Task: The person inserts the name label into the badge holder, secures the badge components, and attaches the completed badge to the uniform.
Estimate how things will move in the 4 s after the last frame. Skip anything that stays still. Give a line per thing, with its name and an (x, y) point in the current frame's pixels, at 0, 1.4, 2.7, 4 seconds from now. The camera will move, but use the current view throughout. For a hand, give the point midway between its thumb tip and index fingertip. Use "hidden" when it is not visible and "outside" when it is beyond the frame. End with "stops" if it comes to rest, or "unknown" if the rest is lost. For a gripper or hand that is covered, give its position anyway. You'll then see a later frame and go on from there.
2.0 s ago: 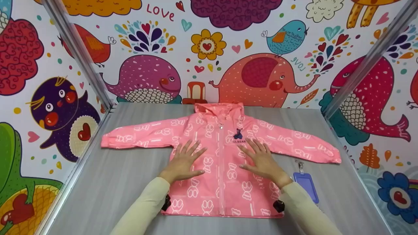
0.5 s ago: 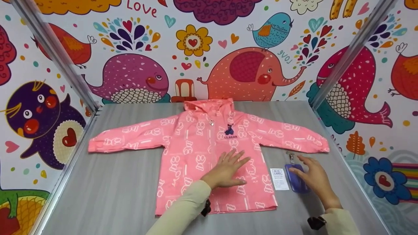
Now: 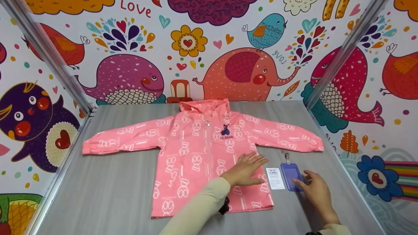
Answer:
blue badge holder frame: (292, 177) (292, 175) (290, 173) (226, 164)
blue badge holder back plate: (292, 177) (292, 175) (290, 173) (226, 164)
metal badge clip with clear strap: (287, 157) (287, 157) (285, 154) (220, 142)
left hand: (266, 173) (285, 171) (277, 166) (218, 155)
right hand: (298, 179) (298, 187) (303, 182) (236, 171)

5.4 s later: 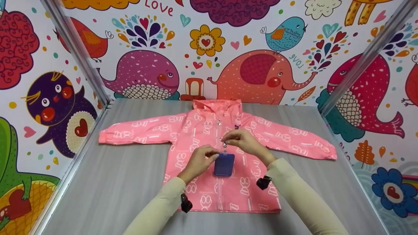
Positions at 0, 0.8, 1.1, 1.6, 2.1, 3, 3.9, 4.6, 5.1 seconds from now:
blue badge holder frame: (224, 165) (222, 158) (222, 155) (223, 155) (223, 156) (221, 157) (220, 151) (218, 157) (218, 159)
blue badge holder back plate: (224, 165) (222, 158) (222, 156) (223, 155) (223, 156) (221, 158) (220, 151) (218, 157) (218, 159)
left hand: (219, 157) (218, 153) (222, 149) (226, 146) (225, 146) (219, 150) (216, 145) (216, 149) (215, 150)
right hand: (223, 144) (222, 143) (223, 139) (222, 135) stops

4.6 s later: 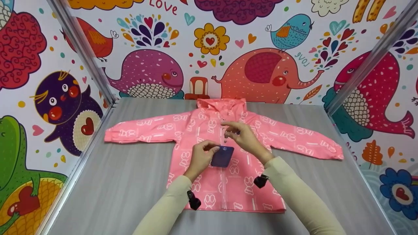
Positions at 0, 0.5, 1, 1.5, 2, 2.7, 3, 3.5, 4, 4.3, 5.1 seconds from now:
metal badge clip with clear strap: (226, 138) (226, 138) (237, 138) (264, 145) (289, 157) (292, 159) (281, 157) (258, 152) (252, 152) stops
right hand: (222, 132) (225, 132) (235, 133) (263, 140) (288, 151) (293, 158) (281, 156) (261, 153) (255, 154) (256, 156) (244, 147)

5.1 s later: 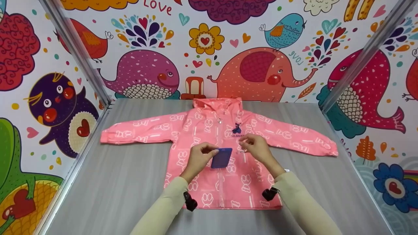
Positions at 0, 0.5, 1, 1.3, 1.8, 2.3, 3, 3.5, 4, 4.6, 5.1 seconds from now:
left hand: (218, 151) (219, 152) (220, 152) (218, 156) (222, 163) (220, 162) (218, 161) (215, 161) stops
right hand: (240, 145) (229, 150) (230, 151) (234, 147) (238, 146) (236, 156) (234, 161) (234, 163) stops

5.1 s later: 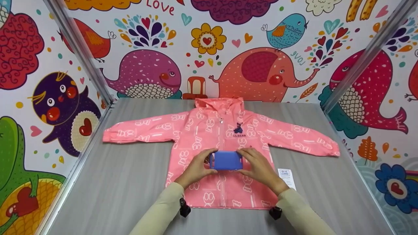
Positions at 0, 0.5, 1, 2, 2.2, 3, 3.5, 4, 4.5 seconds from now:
blue badge holder frame: (224, 161) (224, 161) (224, 162) (217, 160) stops
blue badge holder back plate: (229, 161) (229, 161) (230, 162) (240, 161) (242, 161) (243, 165) stops
left hand: (217, 163) (217, 164) (217, 165) (209, 163) stops
right hand: (237, 164) (238, 164) (238, 166) (248, 163) (251, 164) (250, 168) (250, 168) (251, 168) (260, 165)

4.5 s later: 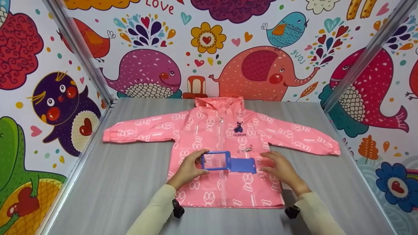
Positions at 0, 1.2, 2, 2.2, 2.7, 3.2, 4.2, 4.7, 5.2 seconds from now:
white printed name label: hidden (286, 179) (287, 176) (287, 176) (288, 175) (292, 167) (276, 151) (255, 151) (245, 150)
right hand: (261, 164) (288, 174) (292, 172) (292, 171) (295, 171) (300, 163) (284, 146) (262, 147) (255, 148)

